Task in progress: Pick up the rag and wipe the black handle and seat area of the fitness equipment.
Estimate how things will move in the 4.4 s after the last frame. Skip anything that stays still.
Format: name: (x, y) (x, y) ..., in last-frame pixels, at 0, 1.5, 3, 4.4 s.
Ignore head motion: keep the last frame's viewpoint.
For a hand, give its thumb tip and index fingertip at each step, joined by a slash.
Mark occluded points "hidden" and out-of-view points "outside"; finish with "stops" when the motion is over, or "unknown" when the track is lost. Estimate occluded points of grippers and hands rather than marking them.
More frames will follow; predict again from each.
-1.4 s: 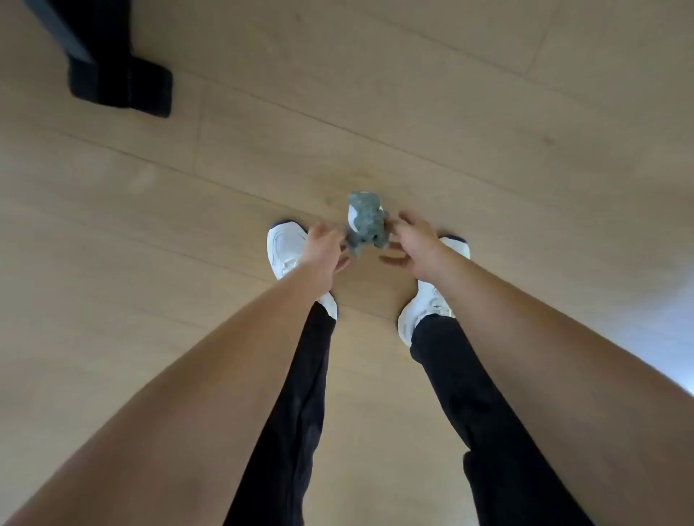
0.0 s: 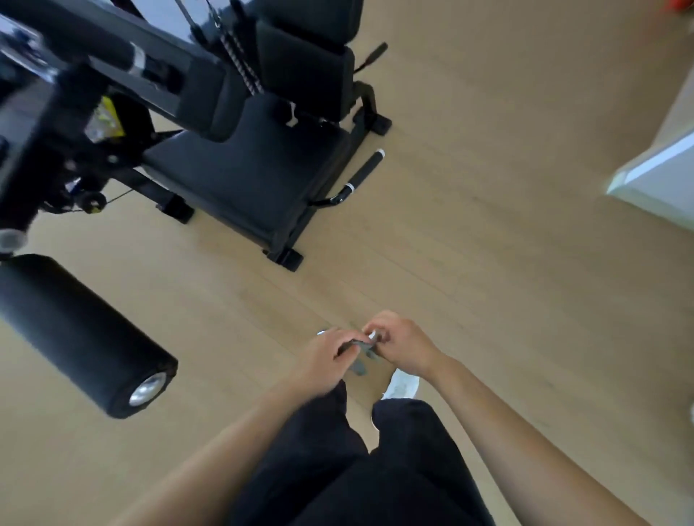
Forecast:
gray-green rag: (361, 351) (176, 63) outside outside
left hand: (353, 347)/(368, 344) (200, 103)/(167, 81) (112, 16)/outside outside
right hand: (373, 346)/(363, 336) (199, 76)/(146, 34) outside outside

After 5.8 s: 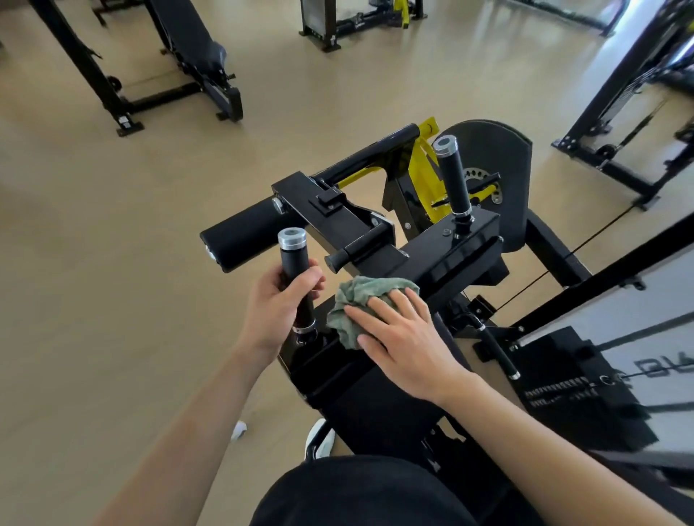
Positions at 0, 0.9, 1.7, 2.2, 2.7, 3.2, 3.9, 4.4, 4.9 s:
gray-green rag: (365, 304) (369, 306) (352, 315) (420, 255) (426, 252) (472, 223) (483, 222) (456, 248) (457, 240)
left hand: (320, 270)/(321, 268) (327, 246)/(314, 264) (326, 248)/(313, 269) (324, 246)/(317, 271) (317, 258)/(308, 253) (403, 279)/(400, 257) (436, 278)/(421, 243) (440, 271)/(447, 247) (447, 232)/(446, 222)
right hand: (364, 335)/(350, 311) (359, 338)/(352, 313) (334, 346)/(319, 327) (420, 262)/(427, 240) (409, 276)/(418, 253) (460, 237)/(476, 217) (467, 243)/(485, 214) (457, 284)/(444, 263) (467, 254)/(469, 231)

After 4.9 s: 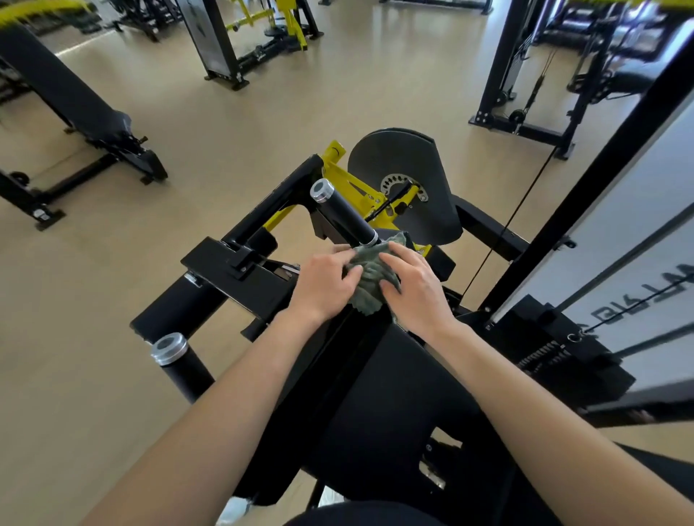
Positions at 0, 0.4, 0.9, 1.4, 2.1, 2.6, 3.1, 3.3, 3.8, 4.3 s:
gray-green rag: (372, 271) (371, 281) (306, 374) (238, 462) (220, 471) (223, 464) (203, 424) (225, 373) (218, 412) (255, 368)
left hand: (358, 267)/(357, 255) (362, 291)/(349, 266) (301, 426)/(286, 389) (227, 501)/(213, 467) (191, 446)/(190, 445) (214, 464)/(225, 426) (202, 394)/(205, 398) (219, 374)/(226, 372) (211, 429)/(221, 422) (237, 393)/(262, 375)
right hand: (384, 283)/(381, 258) (377, 312)/(370, 281) (338, 395)/(319, 374) (272, 487)/(251, 465) (234, 492)/(227, 463) (236, 488)/(240, 465) (171, 367)/(182, 357) (163, 338)/(175, 354) (174, 331)/(179, 367) (190, 341)/(198, 370)

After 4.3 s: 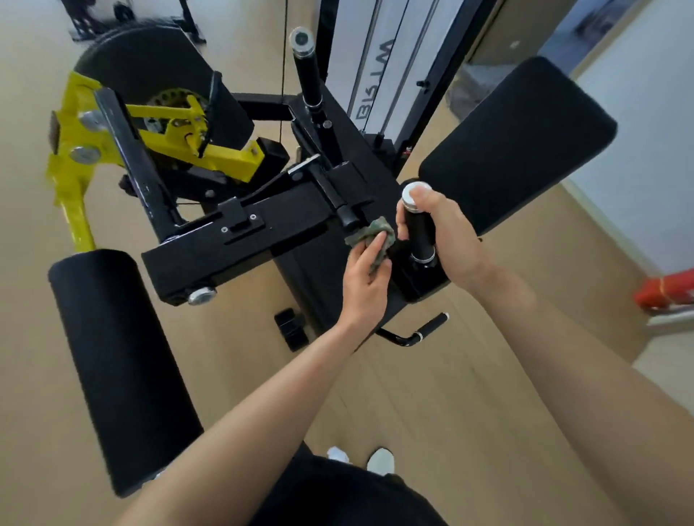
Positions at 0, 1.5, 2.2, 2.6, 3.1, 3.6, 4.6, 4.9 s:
gray-green rag: (373, 239) (395, 249) (333, 272) (316, 294) (281, 263) (296, 207) (284, 228) (304, 223)
left hand: (385, 261)/(383, 233) (382, 255)/(401, 261) (307, 286)/(346, 252) (292, 282)/(301, 258) (271, 230)/(282, 230) (287, 201)/(297, 174) (281, 236)/(290, 206) (300, 228)/(316, 206)
right hand: (410, 189)/(403, 228) (421, 188)/(399, 217) (339, 292)/(362, 254) (346, 293)/(349, 287) (320, 256)/(324, 248) (325, 214)/(329, 189) (275, 257)/(305, 222) (289, 246)/(319, 220)

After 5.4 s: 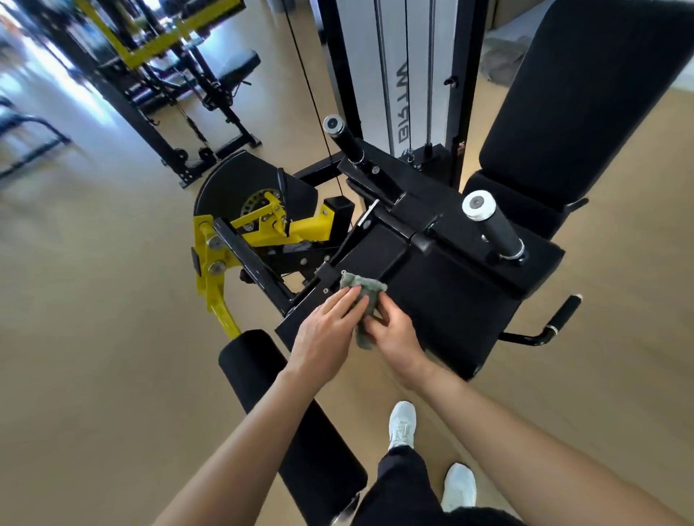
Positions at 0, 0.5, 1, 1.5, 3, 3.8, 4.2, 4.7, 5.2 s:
gray-green rag: (364, 300) (330, 315) (312, 316) (348, 292) (371, 282) (371, 289) (384, 308) (403, 273) (365, 321)
left hand: (346, 325)/(361, 296) (319, 348)/(309, 327) (298, 337)/(294, 323) (336, 321)/(334, 306) (363, 293)/(376, 274) (357, 283)/(359, 271) (365, 315)/(374, 304) (336, 318)/(334, 287) (336, 318)/(334, 288)
right hand: (366, 317)/(360, 293) (342, 358)/(344, 311) (326, 340)/(326, 311) (367, 309)/(367, 278) (368, 306)/(376, 282) (389, 287)/(381, 281) (388, 297)/(377, 297) (412, 266)/(398, 255) (396, 295)/(366, 301)

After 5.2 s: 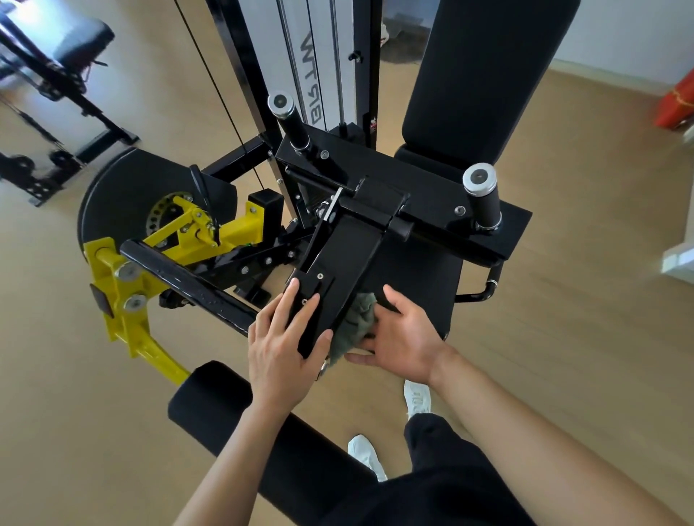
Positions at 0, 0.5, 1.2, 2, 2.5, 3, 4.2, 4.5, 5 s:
gray-green rag: (354, 323) (383, 264) (365, 284) (297, 352) (269, 334) (284, 370) (296, 409) (271, 370) (311, 393)
left hand: (325, 329)/(313, 296) (324, 328)/(311, 299) (324, 330)/(311, 302) (291, 382)/(281, 369) (256, 345)/(251, 337) (289, 405)/(287, 391) (281, 413)/(287, 402) (267, 376)/(269, 361) (253, 394)/(295, 375)
right hand: (383, 288)/(348, 302) (405, 238)/(374, 244) (373, 284)/(353, 270) (322, 367)/(294, 356) (285, 345)/(269, 324) (306, 391)/(289, 381) (321, 390)/(299, 364) (328, 372)/(299, 330) (330, 373)/(300, 330)

